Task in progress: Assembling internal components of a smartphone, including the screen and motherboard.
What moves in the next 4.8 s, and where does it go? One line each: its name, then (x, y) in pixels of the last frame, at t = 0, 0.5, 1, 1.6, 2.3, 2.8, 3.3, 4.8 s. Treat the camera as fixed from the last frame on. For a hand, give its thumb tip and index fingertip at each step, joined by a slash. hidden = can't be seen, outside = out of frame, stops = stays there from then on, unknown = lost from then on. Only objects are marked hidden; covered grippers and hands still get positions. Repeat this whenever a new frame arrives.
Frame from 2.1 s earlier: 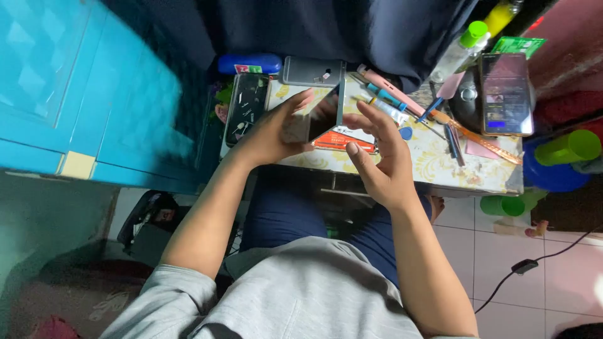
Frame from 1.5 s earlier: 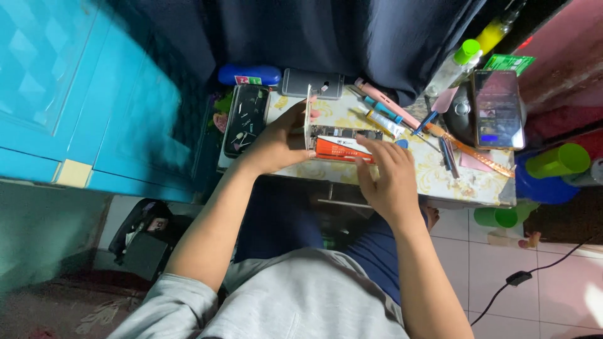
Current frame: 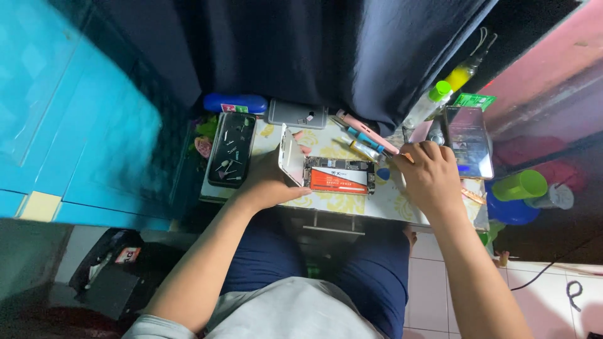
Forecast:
blue plastic pry tool: (383, 159) (354, 164) (355, 163) (334, 169) (326, 170) (326, 171) (327, 170) (330, 146)
left hand: (309, 193)/(302, 137) (319, 191)/(302, 139) (318, 190)/(303, 138) (316, 190)/(306, 142) (322, 188)/(303, 147) (321, 187)/(306, 147) (320, 189)/(305, 148) (315, 192)/(304, 140)
right hand: (406, 161)/(401, 163) (359, 166)/(354, 158) (364, 163)/(360, 164) (329, 164)/(332, 163) (321, 166)/(328, 169) (320, 169)/(328, 172) (319, 168)/(327, 169) (327, 147)/(325, 144)

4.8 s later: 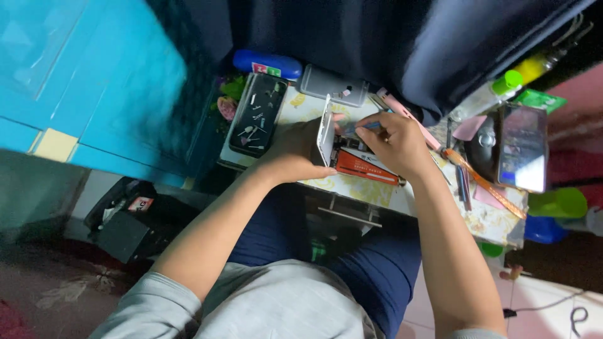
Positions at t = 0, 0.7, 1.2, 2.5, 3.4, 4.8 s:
blue plastic pry tool: (366, 127) (363, 142) (366, 158) (375, 165) (365, 161) (354, 152)
left hand: (341, 176)/(338, 116) (349, 174)/(338, 118) (344, 175)/(335, 125) (334, 176)/(342, 132) (336, 173)/(345, 129) (331, 168)/(345, 123)
right hand: (362, 128)/(360, 124) (354, 142)/(360, 138) (358, 153)/(364, 153) (369, 159)/(369, 157) (364, 162)/(363, 158) (355, 160)/(357, 160)

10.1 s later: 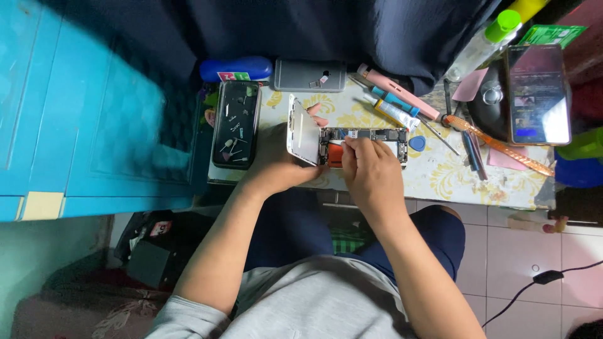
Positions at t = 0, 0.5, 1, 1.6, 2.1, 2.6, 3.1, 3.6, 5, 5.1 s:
blue plastic pry tool: (342, 138) (338, 143) (341, 150) (340, 142) (343, 138) (345, 136) (345, 134) (343, 134) (332, 145) (331, 144)
left hand: (325, 166)/(323, 119) (330, 168)/(323, 119) (329, 167)/(321, 122) (332, 168)/(319, 123) (332, 168)/(319, 119) (332, 169)/(318, 123) (329, 168)/(321, 119) (329, 167)/(321, 120) (326, 155)/(318, 108) (324, 151)/(319, 109)
right hand: (347, 145)/(349, 146) (338, 156)/(342, 154) (341, 155)/(343, 151) (344, 149)/(345, 144) (357, 147)/(351, 138) (355, 142)/(355, 138) (359, 137)/(357, 133) (358, 138)/(353, 137) (341, 161)/(337, 156) (341, 163)/(337, 156)

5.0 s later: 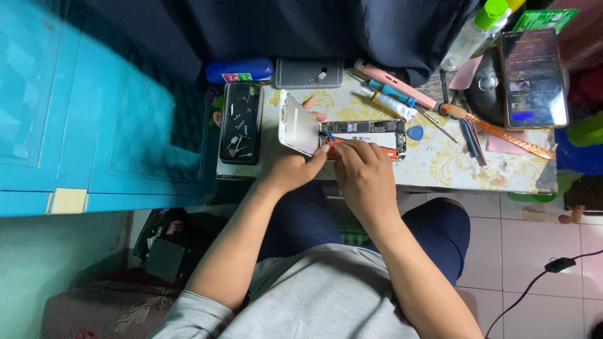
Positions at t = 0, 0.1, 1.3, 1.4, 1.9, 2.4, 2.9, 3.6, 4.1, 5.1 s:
blue plastic pry tool: (331, 137) (329, 137) (336, 137) (336, 137) (340, 138) (347, 140) (347, 133) (347, 135) (340, 134) (339, 132)
left hand: (324, 147)/(314, 102) (322, 142)/(315, 103) (319, 133)/(319, 112) (319, 133)/(319, 110) (318, 134)/(316, 107) (320, 134)/(321, 117) (317, 131)/(319, 116) (316, 132)/(318, 114) (316, 135)/(317, 109) (316, 133)/(317, 109)
right hand: (340, 152)/(336, 147) (340, 154)/(336, 148) (340, 150)/(340, 145) (339, 150)/(340, 145) (340, 147)/(340, 143) (350, 143)/(349, 137) (342, 132)/(343, 128) (338, 131)/(342, 129) (350, 139)/(343, 133) (353, 138)/(346, 133)

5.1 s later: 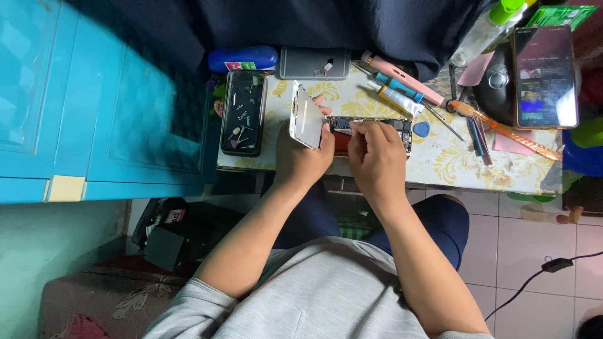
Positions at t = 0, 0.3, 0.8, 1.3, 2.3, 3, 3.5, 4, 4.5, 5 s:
blue plastic pry tool: (346, 126) (345, 127) (344, 126) (345, 128) (367, 122) (389, 171) (388, 171) (383, 172) (379, 170) (360, 135)
right hand: (360, 133)/(353, 127) (356, 132)/(350, 128) (356, 130)/(350, 126) (355, 129)/(350, 126) (368, 128)/(374, 124) (392, 171)/(411, 153) (395, 168)/(411, 164) (392, 169)/(408, 162) (388, 166)/(404, 151) (362, 137)/(359, 130)

